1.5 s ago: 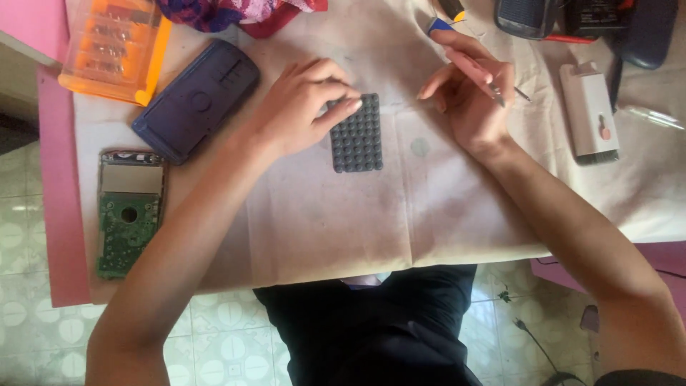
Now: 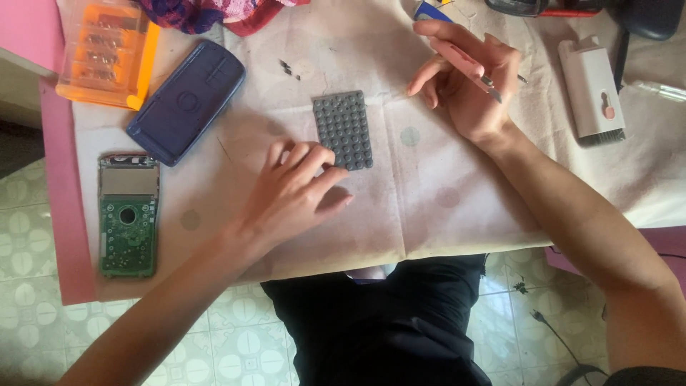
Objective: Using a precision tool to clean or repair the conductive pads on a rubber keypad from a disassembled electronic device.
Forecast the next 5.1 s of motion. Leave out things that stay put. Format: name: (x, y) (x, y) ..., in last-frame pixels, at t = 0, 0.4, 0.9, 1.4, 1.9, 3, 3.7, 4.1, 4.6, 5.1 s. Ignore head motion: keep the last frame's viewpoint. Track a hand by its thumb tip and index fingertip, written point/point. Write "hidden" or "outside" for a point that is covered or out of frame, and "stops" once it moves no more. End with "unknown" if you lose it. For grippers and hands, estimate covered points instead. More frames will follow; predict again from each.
gray rubber keypad: (343, 132) (345, 132) (349, 162) (354, 165) (349, 161) stops
pink precision cleaning pen: (461, 61) (457, 59) (476, 28) (387, 78) (386, 88) (381, 85) (380, 86) (382, 82) (380, 89) (377, 91)
left hand: (354, 195)/(337, 172) (368, 137)/(352, 90) (360, 150)/(357, 108) (334, 160)/(321, 125) (332, 171)/(319, 120) (331, 168)/(320, 121) (332, 168)/(319, 121) (331, 167)/(319, 120) (333, 166)/(306, 118) (331, 165)/(314, 119)
right hand: (488, 39)/(415, 45) (485, 31)/(409, 34) (453, 57)/(414, 32) (351, 94)/(352, 97) (347, 103)/(354, 101) (343, 101)/(351, 99) (340, 102)/(346, 103) (341, 99)/(351, 99) (341, 109)/(349, 110) (339, 108)/(346, 107)

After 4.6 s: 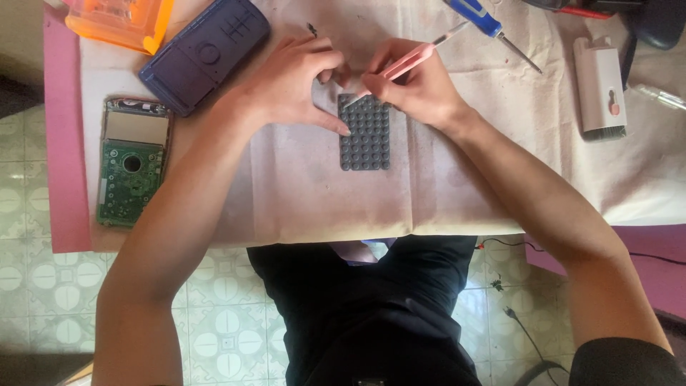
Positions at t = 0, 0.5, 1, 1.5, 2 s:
left hand: (345, 139)/(324, 87) (344, 138)/(332, 89) (343, 138)/(339, 91) stops
right hand: (363, 79)/(372, 81) (362, 78)/(369, 77) (371, 66)/(383, 71) (370, 68)/(380, 70) (370, 73)/(378, 74)

